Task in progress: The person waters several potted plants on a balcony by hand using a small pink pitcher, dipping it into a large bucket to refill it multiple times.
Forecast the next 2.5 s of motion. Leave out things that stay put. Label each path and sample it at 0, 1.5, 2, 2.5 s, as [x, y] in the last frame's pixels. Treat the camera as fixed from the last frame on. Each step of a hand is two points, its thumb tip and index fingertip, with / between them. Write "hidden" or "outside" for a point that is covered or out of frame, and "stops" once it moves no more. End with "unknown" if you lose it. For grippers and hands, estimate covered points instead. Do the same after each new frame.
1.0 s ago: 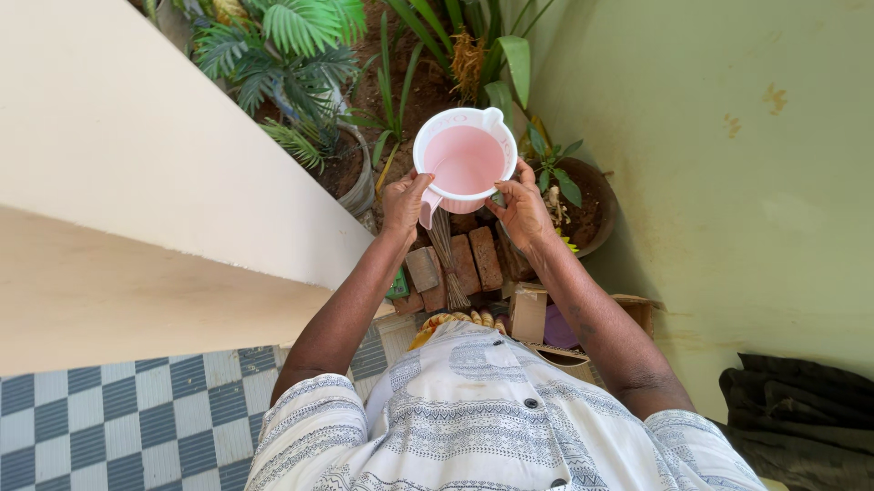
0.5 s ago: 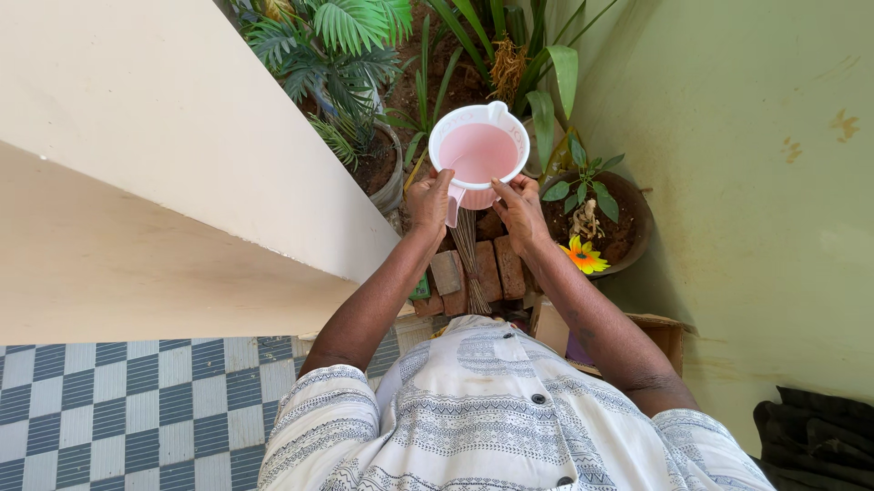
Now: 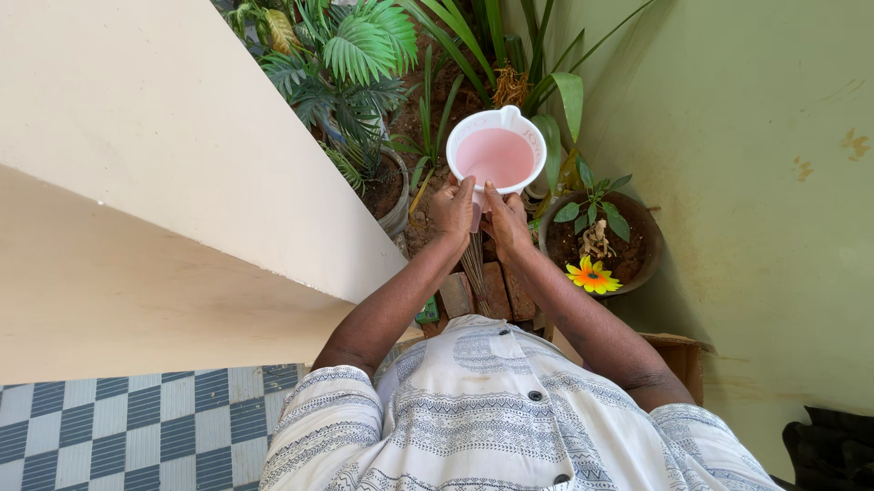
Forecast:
small pink pitcher with white rim: [496, 155] [474, 143] [482, 129] [487, 115]
left hand: [471, 179]/[478, 197] [452, 166]/[448, 174] [462, 151]/[458, 155] [457, 135]/[453, 138]
right hand: [491, 185]/[492, 193] [497, 159]/[494, 157] [504, 145]/[503, 152] [523, 133]/[542, 85]

